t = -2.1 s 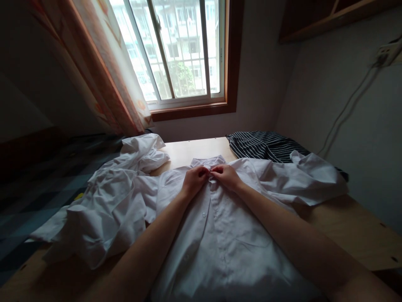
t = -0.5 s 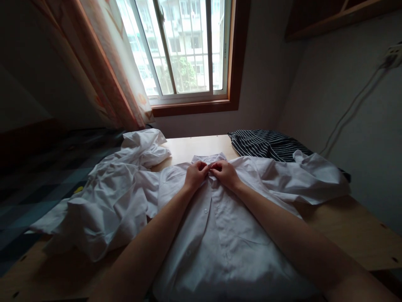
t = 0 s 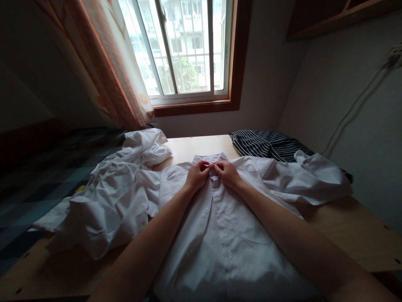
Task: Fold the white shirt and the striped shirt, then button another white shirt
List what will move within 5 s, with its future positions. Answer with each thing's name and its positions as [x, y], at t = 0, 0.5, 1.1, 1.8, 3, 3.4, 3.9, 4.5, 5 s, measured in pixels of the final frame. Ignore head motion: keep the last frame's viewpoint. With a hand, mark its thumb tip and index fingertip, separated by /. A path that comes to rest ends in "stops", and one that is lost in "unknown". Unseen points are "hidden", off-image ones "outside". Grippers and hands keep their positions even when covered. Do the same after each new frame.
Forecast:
white button-up shirt: [224, 218] [225, 217] [224, 217] [224, 217] [224, 217] [223, 216] [223, 210] [222, 207] [223, 206]
left hand: [210, 168]/[210, 166] [209, 171]/[211, 163] [205, 166]/[207, 162] [203, 165]/[202, 155] [207, 171]/[200, 158] [208, 169]/[201, 161] [208, 165]/[201, 157] [208, 164]/[212, 160] [208, 162]/[212, 159]
right hand: [212, 166]/[210, 170] [212, 167]/[213, 172] [221, 159]/[220, 162] [217, 170]/[211, 168] [218, 170]/[215, 163] [217, 168]/[219, 159] [214, 163]/[217, 156] [215, 161]/[217, 154] [218, 173]/[217, 166]

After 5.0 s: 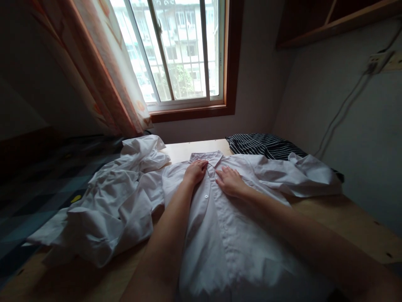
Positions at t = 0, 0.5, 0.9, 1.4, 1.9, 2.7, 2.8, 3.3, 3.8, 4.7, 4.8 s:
left hand: [207, 166]/[210, 163] [204, 175]/[205, 169] [206, 175]/[209, 171] [209, 174]/[210, 174] [208, 175]/[209, 175] [210, 174]/[209, 175] [210, 174]/[209, 175] [209, 174]/[207, 175] [212, 171]/[211, 173] stops
right hand: [217, 177]/[216, 170] [215, 175]/[215, 168] [216, 175]/[215, 168] [219, 177]/[214, 177] [213, 179]/[214, 172] [220, 174]/[216, 170] [217, 174]/[216, 171] [215, 173]/[215, 172] [216, 166]/[214, 167] [216, 175]/[211, 172] [214, 175]/[211, 172]

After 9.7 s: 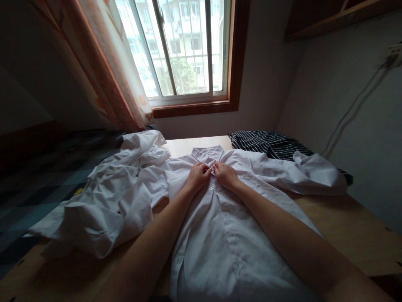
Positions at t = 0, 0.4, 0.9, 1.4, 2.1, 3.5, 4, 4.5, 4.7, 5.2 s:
left hand: [210, 169]/[210, 173] [211, 170]/[211, 172] [211, 170]/[211, 171] [209, 169]/[210, 172] [209, 175]/[215, 170] [208, 173]/[211, 175] [212, 174]/[211, 166] [214, 176]/[211, 167] stops
right hand: [215, 166]/[213, 170] [216, 167]/[213, 171] [214, 169]/[213, 172] [214, 171]/[212, 172] [219, 171]/[215, 170] [220, 144]/[216, 143] [212, 172]/[210, 165] [246, 151]/[248, 148] [247, 153]/[252, 153] [255, 150]/[258, 150]

